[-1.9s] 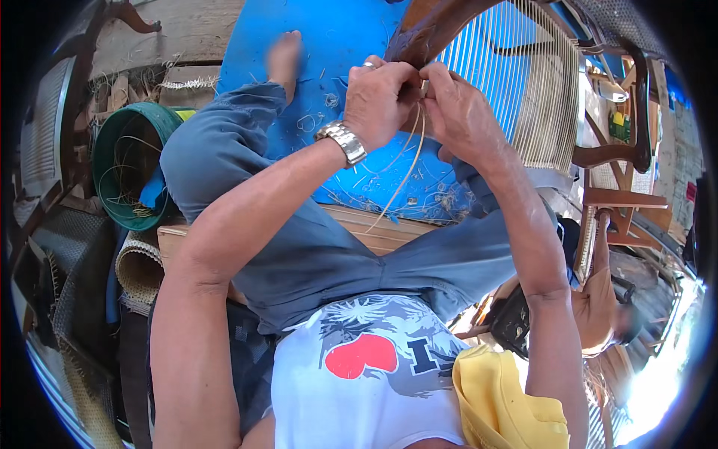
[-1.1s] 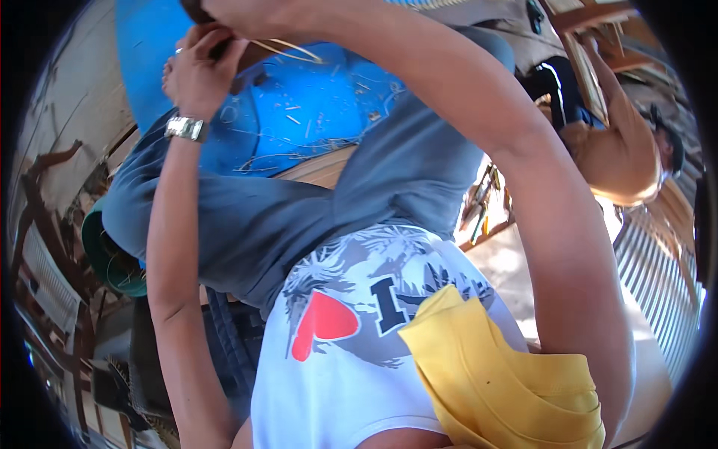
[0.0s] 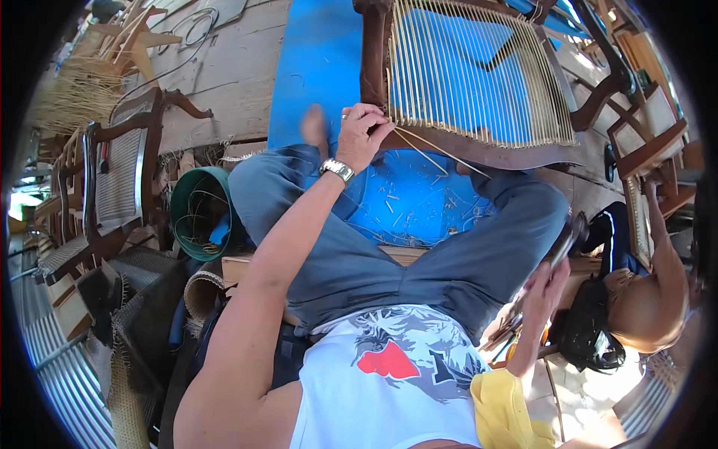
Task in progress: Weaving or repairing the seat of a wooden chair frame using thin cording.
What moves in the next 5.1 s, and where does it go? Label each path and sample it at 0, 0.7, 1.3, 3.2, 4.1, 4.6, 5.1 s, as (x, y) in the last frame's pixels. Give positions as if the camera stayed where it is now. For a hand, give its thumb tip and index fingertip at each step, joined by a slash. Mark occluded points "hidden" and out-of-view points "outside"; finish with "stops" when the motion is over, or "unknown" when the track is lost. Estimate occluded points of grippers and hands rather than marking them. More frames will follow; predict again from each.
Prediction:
wooden armchair with cane seat: (473, 76) (473, 76) (473, 76) (478, 88) (431, 50) (476, 85) (476, 85)
metal hammer: (564, 247) (430, 126) (421, 132) hidden (471, 314) hidden hidden
yellow and green pruning shears: hidden hidden hidden (521, 338) (521, 338) (538, 342) (492, 197)
short cane strand ends: (426, 148) (416, 138) (414, 148) (406, 180) stops
left hand: (390, 127)/(383, 124) (397, 122)/(390, 121) (396, 123)/(392, 118) (384, 76)/(379, 77) (316, 35)/(318, 32) (375, 107)/(361, 109) (426, 173)/(410, 170)
right hand: (546, 263)/(554, 256) (439, 164)/(439, 139) (434, 161)/(431, 138) (474, 334)/(478, 336) (499, 335)/(522, 344) (521, 349)/(539, 337) (515, 245)/(504, 206)

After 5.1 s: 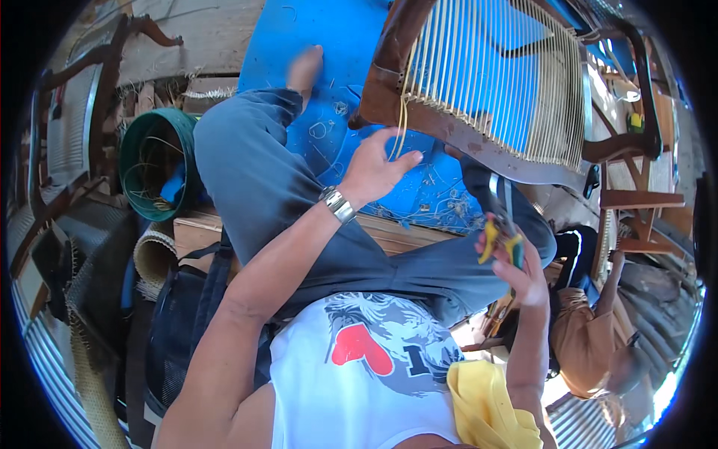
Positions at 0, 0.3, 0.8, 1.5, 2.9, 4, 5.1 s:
wooden armchair with cane seat: (499, 79) (499, 79) (499, 79) (499, 79) (499, 79) (508, 77) (458, 65)
yellow and green pruning shears: (501, 230) (455, 163) (435, 139) (545, 283) hidden hidden hidden
short cane strand ends: (399, 135) (391, 131) (397, 144) (271, 105) hidden hidden hidden
left hand: (415, 156)/(397, 147) (381, 150)/(386, 166) (391, 169)/(400, 185) (252, 88)/(263, 74) (378, 109)/(366, 89) (384, 29)/(355, 22) outside
right hand: (501, 266)/(494, 215) (472, 199)/(455, 172) (457, 175)/(435, 160) (531, 292)/(540, 256) (557, 238)/(555, 232) (581, 178)/(572, 180) (549, 153)/(547, 169)

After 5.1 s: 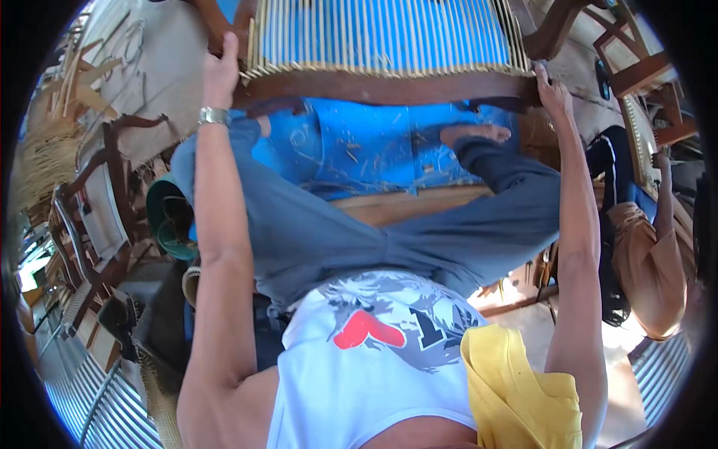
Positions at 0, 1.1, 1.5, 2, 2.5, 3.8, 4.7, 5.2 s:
thin cane strip: hidden hidden hidden hidden hidden (566, 184) (373, 61) (396, 70)
left hand: (231, 31)/(233, 35) (342, 196)/(338, 194) (415, 194)/(409, 195) (354, 170)/(348, 171) (335, 160)/(330, 156) (358, 142)/(354, 140) (312, 59)/(311, 53) (311, 71)/(308, 69)
right hand: (537, 67)/(549, 88) (541, 77)/(543, 77) (525, 70)/(524, 77) (579, 120)/(577, 126) (504, 176)/(504, 177) (556, 192)/(559, 180) (443, 82)/(445, 83) (483, 81)/(487, 81)

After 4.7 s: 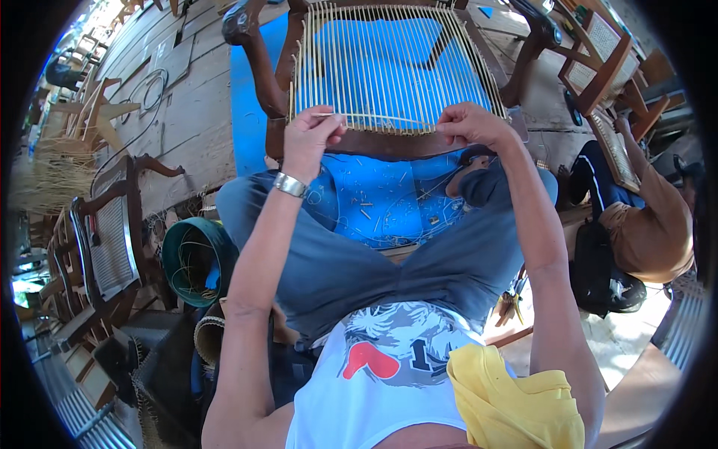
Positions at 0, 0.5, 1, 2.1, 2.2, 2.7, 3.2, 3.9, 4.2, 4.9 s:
thin cane strip: (384, 117) (401, 124) (402, 141) (400, 113) (397, 109) (366, 120) (188, 236) hidden hidden hidden
left hand: (336, 115)/(334, 112) (334, 127)/(330, 126) (339, 143)/(336, 145) (378, 110)/(379, 111) (362, 113)/(364, 113) (287, 146)/(292, 143) (197, 263)/(199, 265) (204, 277)/(203, 272) (211, 272)/(210, 270) (219, 268)/(218, 269)
right hand: (438, 129)/(439, 131) (468, 123)/(470, 123) (468, 133)/(474, 131) (418, 107)/(422, 108) (434, 102)/(440, 104) (443, 109)/(442, 110) (482, 105)/(475, 104) (512, 151)/(507, 150) (489, 159)/(483, 157) (458, 202)/(455, 196)

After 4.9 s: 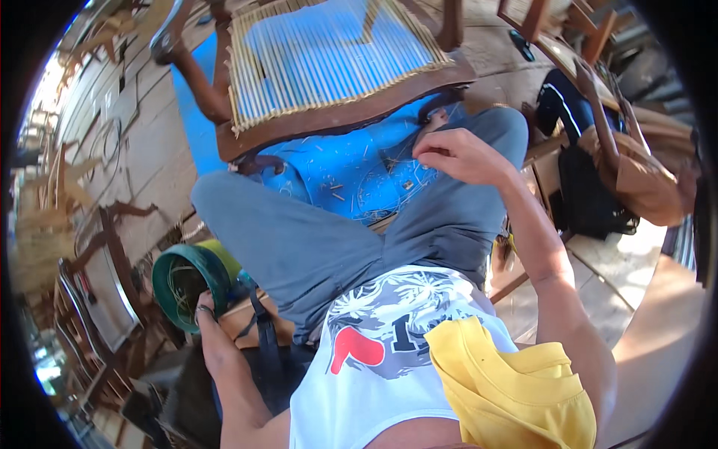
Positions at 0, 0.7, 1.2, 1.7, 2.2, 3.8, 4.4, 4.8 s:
thin cane strip: hidden hidden (200, 298) (229, 116) (358, 75) hidden (481, 31) (456, 13)
left hand: (216, 288)/(216, 290) (192, 284)/(188, 283) (170, 285)/(174, 290) (237, 111)/(234, 114) (302, 90)/(292, 94) (195, 259)/(197, 274) (192, 285)/(204, 287) (186, 291)/(189, 289)
right hand: (426, 159)/(422, 154) (401, 159)/(398, 154) (397, 154)/(394, 149) (240, 110)/(233, 89) (416, 64)/(426, 66) (525, 34)/(522, 29) (498, 43)/(494, 45) (474, 30)/(471, 32)

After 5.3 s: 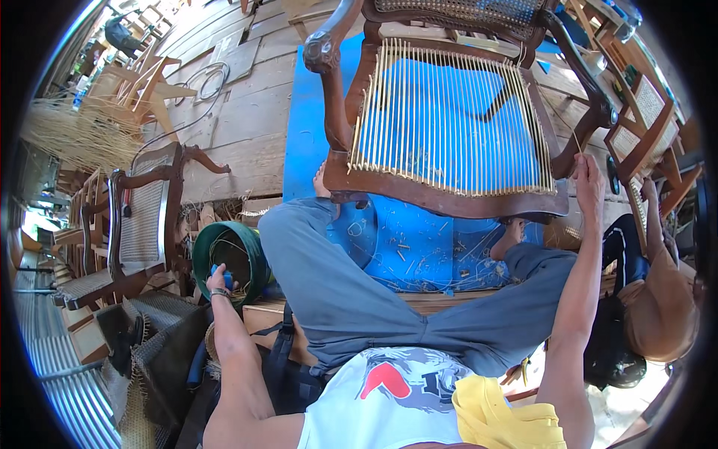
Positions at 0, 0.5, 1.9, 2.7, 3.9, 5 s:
thin cane strip: (570, 135) (593, 175) (554, 147) (564, 147) (545, 120) (556, 133)
blue sponge: (223, 277) (215, 267) (460, 113) (521, 173) (371, 140) (521, 151)
left hand: (223, 264)/(219, 265) (218, 256)/(217, 271) (455, 118)/(447, 98) (497, 184)/(502, 178) (359, 135)/(360, 128) (508, 155)/(511, 153)
right hand: (581, 158)/(577, 157) (602, 185)/(598, 183) (561, 164)/(558, 163) (570, 162)/(565, 159) (555, 140)/(551, 138) (565, 153)/(563, 149)

